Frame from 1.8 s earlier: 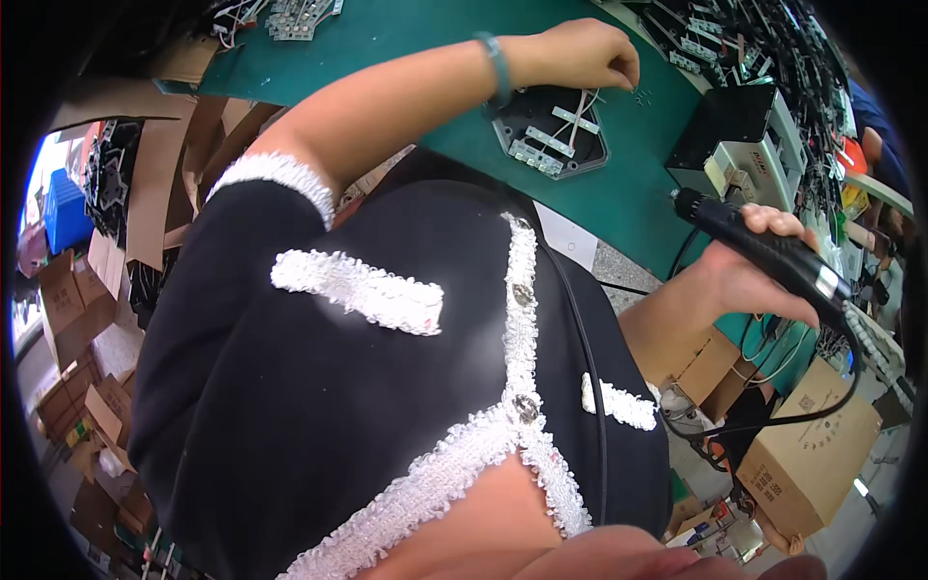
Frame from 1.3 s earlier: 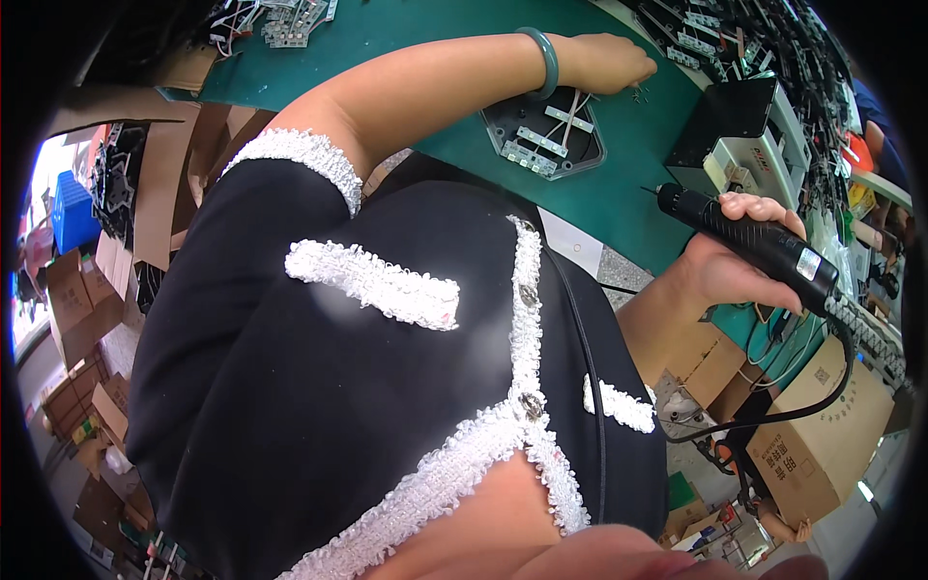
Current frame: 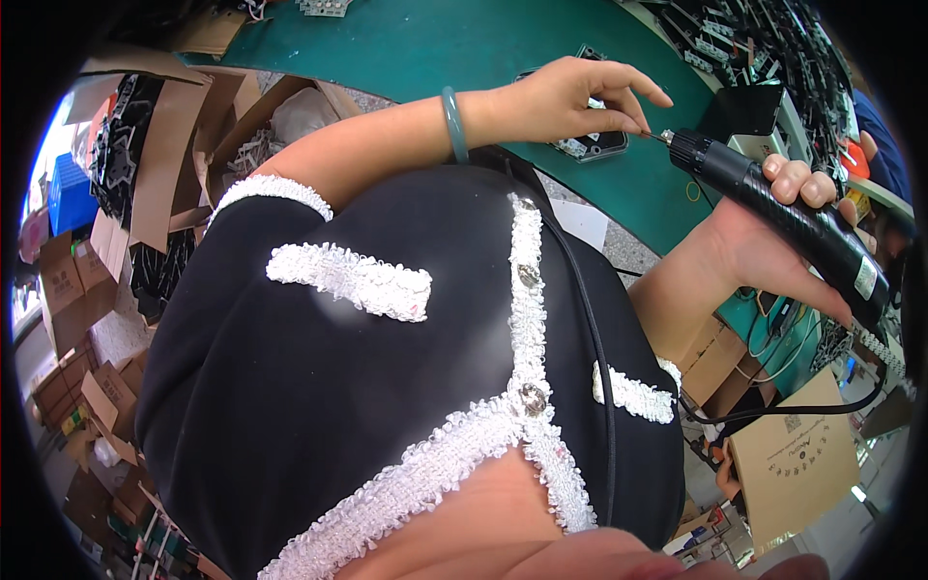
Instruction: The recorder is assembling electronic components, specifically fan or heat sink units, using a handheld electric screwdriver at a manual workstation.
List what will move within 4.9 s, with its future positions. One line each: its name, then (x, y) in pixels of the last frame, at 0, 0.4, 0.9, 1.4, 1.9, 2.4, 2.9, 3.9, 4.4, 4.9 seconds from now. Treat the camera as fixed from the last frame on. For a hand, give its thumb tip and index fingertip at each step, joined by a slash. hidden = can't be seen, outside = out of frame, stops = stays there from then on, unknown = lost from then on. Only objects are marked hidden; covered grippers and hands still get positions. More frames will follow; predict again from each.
black electric screwdriver: (783, 220) (738, 175) (714, 142) (703, 134) (657, 60) (769, 311) (753, 285) (790, 261) (776, 289) (764, 306)
black housing with fitted circuit strips: (592, 119) (583, 116) (586, 121) (588, 124) (587, 125) (565, 52) outside outside stops
black housing plate with clear rim: hidden hidden hidden hidden hidden hidden hidden hidden outside (495, 45)
small screw: (648, 135) (596, 122) (569, 125) hidden hidden hidden hidden hidden hidden hidden
left hand: (631, 133)/(660, 108) (563, 133)/(572, 109) (566, 135)/(568, 121) (567, 140)/(568, 126) (562, 147)/(567, 127) (525, 42)/(532, 30) outside outside outside (515, 120)/(516, 98)
right hand: (835, 339)/(852, 210) (814, 286)/(796, 132) (799, 257)/(757, 95) (791, 248)/(732, 77) (745, 229)/(656, 66) (804, 363)/(807, 272) (798, 330)/(784, 247) (791, 328)/(786, 253) (769, 271)/(777, 247) (719, 251)/(735, 254)

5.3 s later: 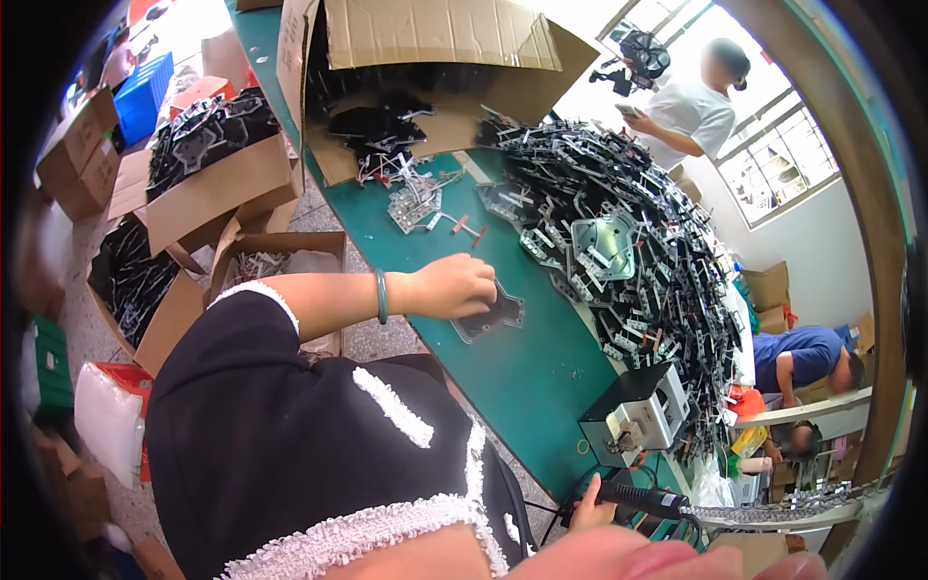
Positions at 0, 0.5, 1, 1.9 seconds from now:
left hand: (482, 312)/(486, 304) (467, 299)/(468, 295) stops
right hand: (599, 478)/(599, 488) (543, 465)/(541, 476) (532, 450)/(534, 461) (532, 446)/(535, 459)

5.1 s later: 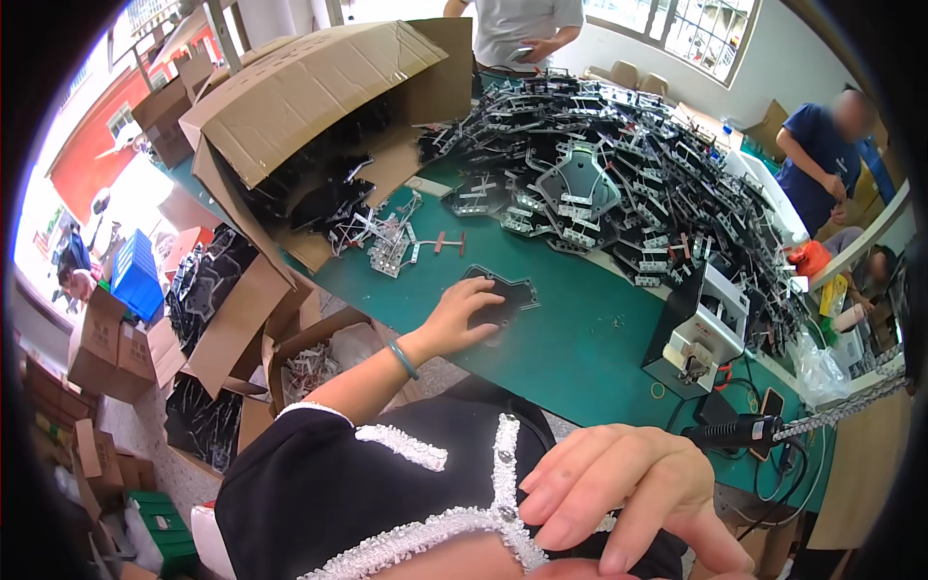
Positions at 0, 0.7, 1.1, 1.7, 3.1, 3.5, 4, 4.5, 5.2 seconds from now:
black housing plate with clear rim: (497, 300) (500, 302) (501, 302) (485, 302) (485, 302) (485, 302) (485, 302) (535, 329) (530, 329)
wired white circuit strip set: (422, 245) (422, 245) (422, 245) (422, 245) (422, 245) (422, 245) (422, 245) (422, 245) (357, 194)
right hand: (751, 576)/(612, 571) (762, 545)/(692, 543) (736, 558)/(674, 551) (486, 387)/(491, 364) (502, 373)/(507, 371) (515, 387)/(516, 386) (492, 386)/(500, 384) (533, 355)/(550, 324) (547, 348)/(559, 330)

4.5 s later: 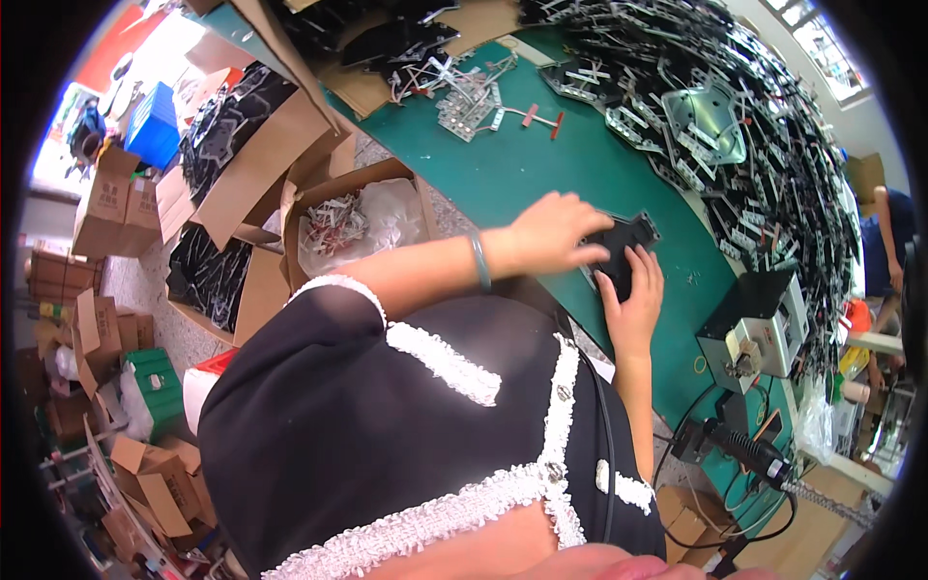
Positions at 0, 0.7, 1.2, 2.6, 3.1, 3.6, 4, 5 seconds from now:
wired white circuit strip set: (508, 112) (511, 32) (623, 90) (601, 186) (627, 168) (665, 218) (615, 246) (620, 242)
left hand: (591, 249)/(601, 214) (518, 15)/(532, 8) (612, 84)/(625, 75) (625, 168)/(647, 180) (663, 179)/(676, 197) (574, 268)/(607, 247) (573, 271)/(594, 251) outside
right hand: (602, 276)/(631, 251) (621, 277)/(640, 263) (557, 188)/(589, 141) (626, 192)/(616, 189) (657, 215)/(663, 204) (663, 248)/(674, 229) (608, 286)/(609, 270) (594, 288)/(599, 270)

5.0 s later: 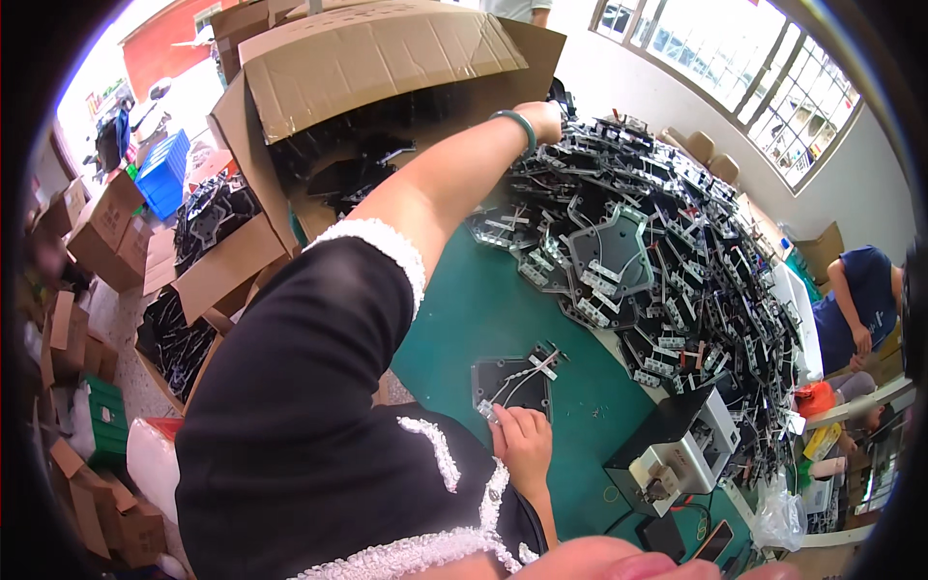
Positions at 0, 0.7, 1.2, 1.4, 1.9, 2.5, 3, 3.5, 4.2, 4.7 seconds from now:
left hand: (548, 136)/(546, 118) (531, 264)/(546, 239) (476, 400)/(495, 386) (477, 400)/(494, 387) (478, 401)/(495, 388) (477, 404)/(493, 393) (487, 414)/(495, 395) (485, 408)/(492, 391) (501, 412)/(514, 404) (502, 410)/(510, 404)
right hand: (494, 426)/(498, 409) (502, 425)/(502, 407) (505, 419)/(505, 407) (505, 419)/(505, 409) (503, 417)/(503, 408) (507, 421)/(505, 411) (508, 426)/(509, 414) (509, 422)/(509, 409) (528, 429)/(547, 415) (524, 428)/(532, 417)

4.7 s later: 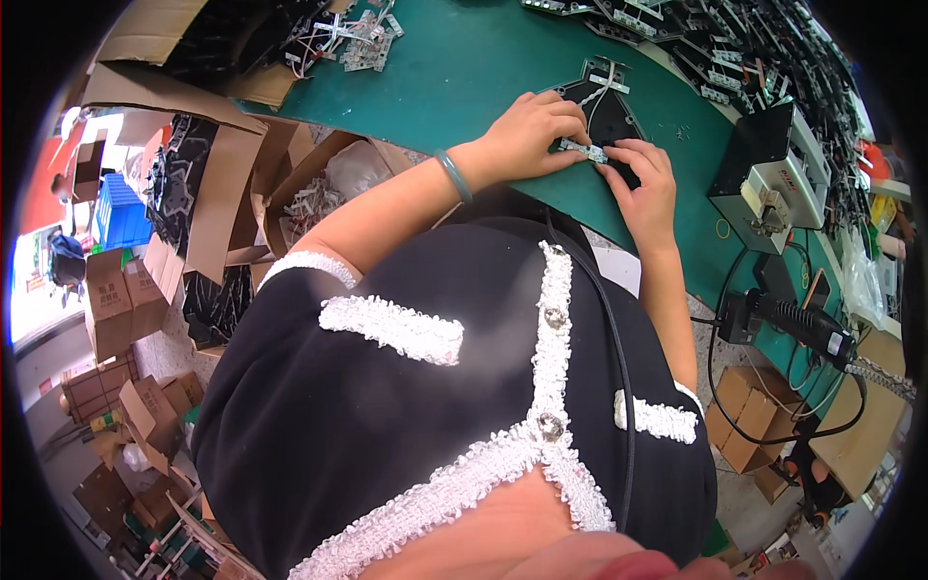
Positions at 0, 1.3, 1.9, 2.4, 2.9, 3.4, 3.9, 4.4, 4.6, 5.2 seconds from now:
black electric screwdriver: (805, 328) (805, 328) (805, 328) (796, 332) (809, 291) (797, 257) (788, 235) (736, 156) (714, 140) (702, 127)
small screw: hidden hidden hidden hidden (665, 207) (655, 202) (644, 192) (618, 155) (606, 151) (602, 146)
left hand: (576, 153)/(582, 144) (564, 157)/(585, 121) (629, 118)/(639, 110) (646, 143)/(643, 132) (657, 209)/(671, 197) (639, 201)/(665, 174) (634, 196)/(658, 167) (590, 160)/(601, 140) (595, 162)/(600, 148) (595, 164)/(601, 151)
right hand: (608, 167)/(613, 152) (594, 162)/(583, 149) (805, 383)/(809, 382) (795, 341)/(825, 282) (850, 346)/(831, 250) (853, 343)/(837, 211) (846, 347)/(826, 184) (800, 233)/(752, 105) (774, 187)/(720, 88) (760, 178)/(704, 84)

